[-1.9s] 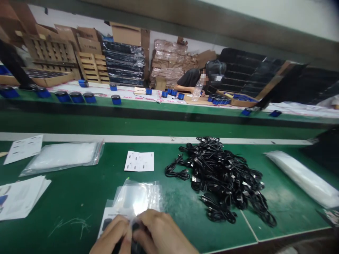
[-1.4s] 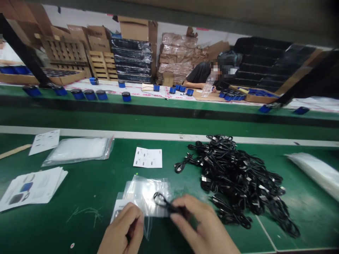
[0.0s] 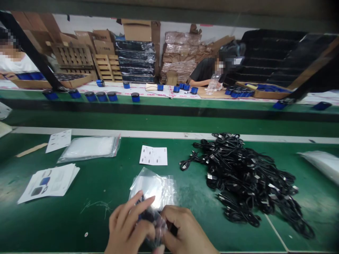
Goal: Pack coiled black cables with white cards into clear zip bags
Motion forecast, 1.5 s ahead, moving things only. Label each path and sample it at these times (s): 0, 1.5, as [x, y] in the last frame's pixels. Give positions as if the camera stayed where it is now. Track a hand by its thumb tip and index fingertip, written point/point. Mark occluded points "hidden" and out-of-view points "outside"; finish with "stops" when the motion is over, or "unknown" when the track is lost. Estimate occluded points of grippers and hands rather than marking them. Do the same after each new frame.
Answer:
clear zip bag: [150, 222] [157, 234]
white printed card: [148, 222] [161, 243]
coiled black cable: [154, 224] [154, 238]
left hand: [152, 233]/[151, 237] [156, 217]/[154, 226]
right hand: [161, 230]/[165, 240] [161, 217]/[168, 227]

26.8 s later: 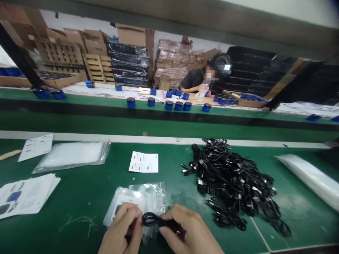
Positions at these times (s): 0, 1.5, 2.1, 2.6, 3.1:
clear zip bag: [127, 208] [140, 238] [145, 235] [145, 253] outside
white printed card: [121, 208] [134, 240] [139, 241] hidden hidden
coiled black cable: [162, 223] [136, 245] [143, 243] outside outside
right hand: [165, 232]/[160, 226] [155, 229]/[149, 241] [159, 236]/[159, 224] outside outside/[160, 242]

